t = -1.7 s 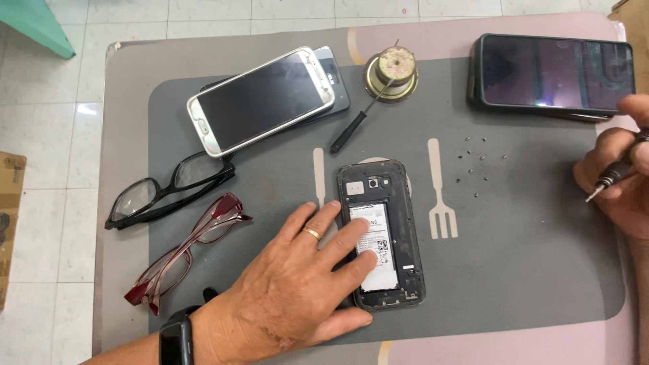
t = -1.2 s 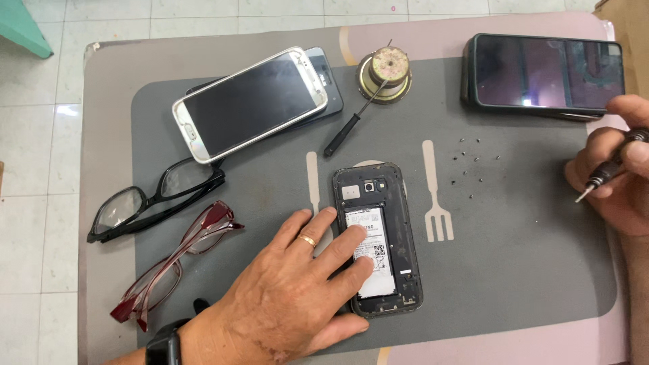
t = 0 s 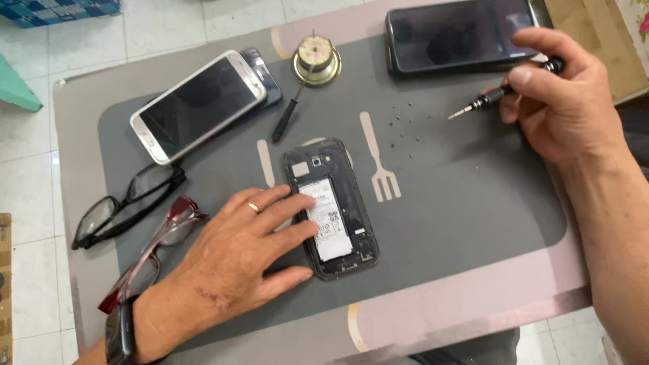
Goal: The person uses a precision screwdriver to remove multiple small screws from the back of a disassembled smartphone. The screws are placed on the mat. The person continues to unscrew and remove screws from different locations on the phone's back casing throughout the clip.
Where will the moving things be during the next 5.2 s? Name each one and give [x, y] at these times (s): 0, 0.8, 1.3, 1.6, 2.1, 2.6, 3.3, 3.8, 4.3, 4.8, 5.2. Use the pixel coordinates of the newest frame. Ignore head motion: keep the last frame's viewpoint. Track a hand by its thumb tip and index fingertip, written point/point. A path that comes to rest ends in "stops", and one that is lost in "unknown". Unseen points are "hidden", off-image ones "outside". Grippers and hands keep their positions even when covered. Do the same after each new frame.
black precision screwdriver with silver rings: [504, 91] [493, 93] [501, 92] [501, 93] [493, 94] [494, 92] [495, 93] [398, 107] [366, 118] stops
tiny screw: [430, 117] [430, 117] [430, 117] [430, 117] [430, 117] [430, 117] [428, 117] [332, 142] [306, 152] stops
left hand: [308, 274]/[314, 229] [308, 265]/[311, 234] [309, 254]/[310, 243] [307, 264]/[309, 245] [303, 265]/[311, 244] [303, 265]/[313, 244] [305, 265]/[311, 246] [316, 248]/[294, 248] [318, 247]/[290, 251] [318, 246]/[292, 248] [319, 248]/[294, 246]
right hand: [512, 77]/[518, 39] [501, 76]/[511, 38] [508, 77]/[516, 39] [509, 79]/[519, 38] [496, 80]/[511, 40] [497, 77]/[511, 42] [498, 78]/[517, 40] [396, 92]/[409, 48] [361, 100]/[369, 67] [360, 103]/[368, 71] [359, 105]/[367, 72]

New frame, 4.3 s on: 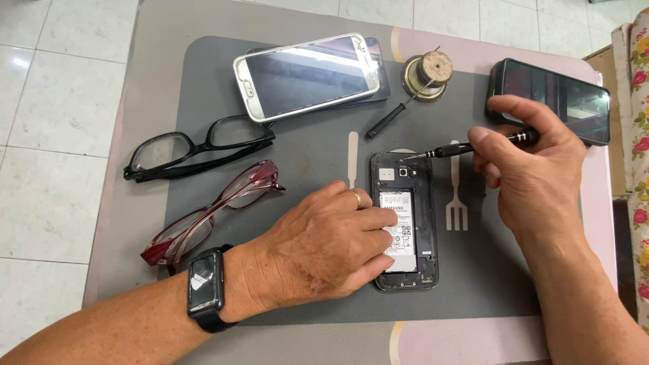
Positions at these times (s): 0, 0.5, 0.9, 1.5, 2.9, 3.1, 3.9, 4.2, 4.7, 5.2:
black precision screwdriver with silver rings: [467, 148] [464, 148] [461, 149] [462, 151] [463, 153] [451, 158] [434, 162] [426, 154] [430, 142] [433, 141]
left hand: [392, 257]/[361, 253] [393, 256]/[364, 250] [391, 258]/[366, 249] [390, 260]/[369, 247] [389, 257]/[372, 246] [390, 257]/[373, 246] [383, 263]/[360, 253] [385, 260]/[358, 254] [384, 261]/[359, 252] [366, 274]/[380, 252]
right hand: [474, 130]/[489, 103] [468, 132]/[484, 105] [466, 134]/[482, 106] [467, 136]/[482, 109] [464, 137]/[485, 110] [446, 145]/[460, 117] [414, 157]/[409, 134] [421, 152]/[389, 114] [409, 146]/[392, 99] [408, 138]/[401, 98]

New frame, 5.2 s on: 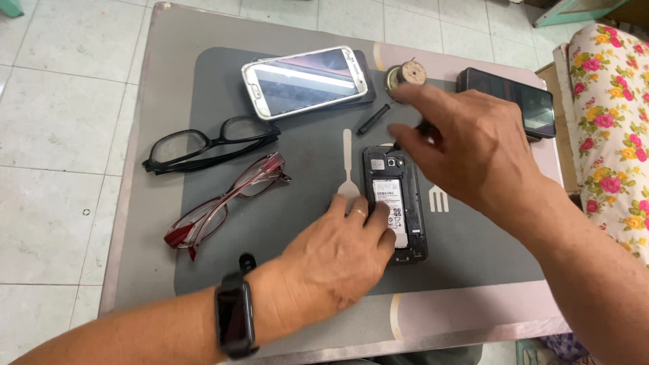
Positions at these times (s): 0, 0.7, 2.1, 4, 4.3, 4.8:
black precision screwdriver with silver rings: [420, 131] [419, 128] [544, 140] hidden [535, 131] [516, 160]
left hand: [367, 255]/[378, 236] [371, 251]/[373, 238] [369, 236]/[378, 201] [359, 223]/[373, 202] stops
right hand: [399, 130]/[393, 96] [410, 130]/[393, 92] [554, 127]/[558, 132] [549, 135]/[543, 126] [544, 134]/[551, 127] [525, 153]/[530, 125]

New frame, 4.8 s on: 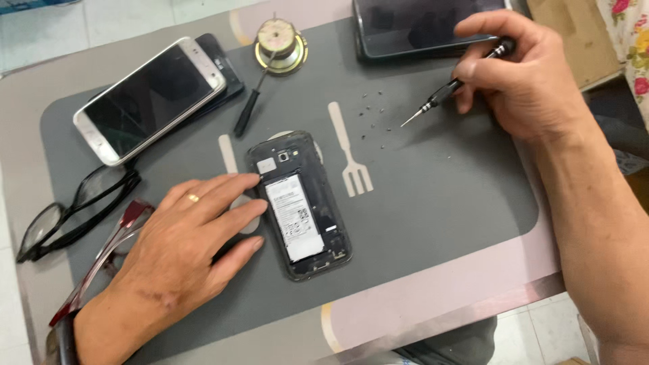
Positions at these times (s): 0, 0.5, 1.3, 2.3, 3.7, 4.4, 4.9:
black precision screwdriver with silver rings: [453, 85] [444, 89] [436, 93] [376, 135] [373, 135] [371, 137] [356, 138]
tiny screw: [388, 130] [388, 130] [371, 129] [314, 163] [312, 163] [310, 165] [296, 165]
right hand: [460, 72]/[458, 31] [444, 79]/[445, 38] [439, 84]/[446, 39] [381, 128]/[387, 92] [376, 125]/[380, 95] [376, 130]/[378, 97] [356, 133]/[351, 91]

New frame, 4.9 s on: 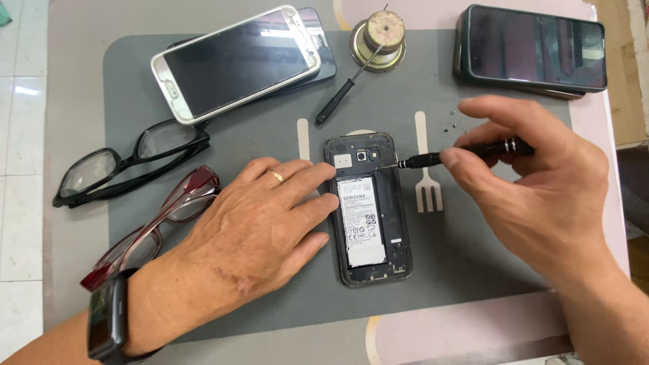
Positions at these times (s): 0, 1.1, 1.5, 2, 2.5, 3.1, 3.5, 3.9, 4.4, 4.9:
black precision screwdriver with silver rings: [453, 156] [387, 153] [388, 163] [392, 160] [618, 66] [560, 114] [555, 118] [544, 140] [521, 146] [522, 145]
left hand: [323, 236]/[328, 208] [319, 236]/[316, 214] [321, 235]/[318, 212] [320, 235]/[317, 214] [342, 288]/[341, 205] [342, 282]/[343, 206] [327, 268]/[337, 209] [320, 261]/[335, 207] stops
right hand: [453, 151]/[464, 108] [361, 158]/[339, 114] [390, 163]/[354, 115] [388, 155]/[362, 108] outside/[636, 72] [582, 105]/[590, 89] [582, 108]/[577, 83] [556, 128]/[567, 97] [527, 137]/[542, 105] [528, 134]/[544, 106]

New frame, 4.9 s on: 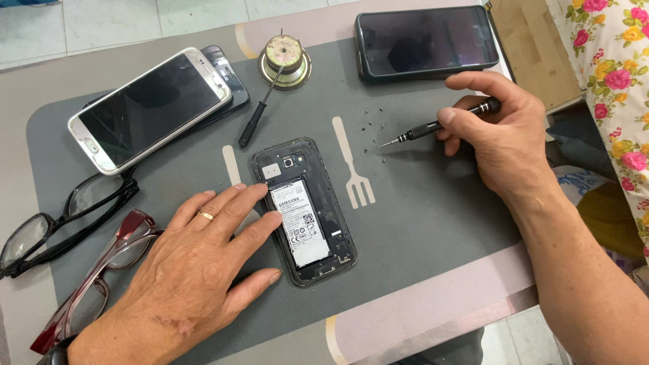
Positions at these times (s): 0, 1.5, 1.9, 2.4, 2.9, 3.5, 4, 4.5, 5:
black precision screwdriver with silver rings: [438, 125] [411, 132] [378, 118] [379, 123] [378, 125] [374, 123] [328, 114] [316, 115] [309, 119]
right hand: [440, 115]/[446, 87] [421, 127]/[429, 87] [382, 121]/[392, 77] [383, 124]/[391, 83] [381, 124]/[386, 83] [377, 124]/[377, 81] [334, 118]/[295, 92] [299, 118]/[281, 87] [314, 134]/[257, 95]

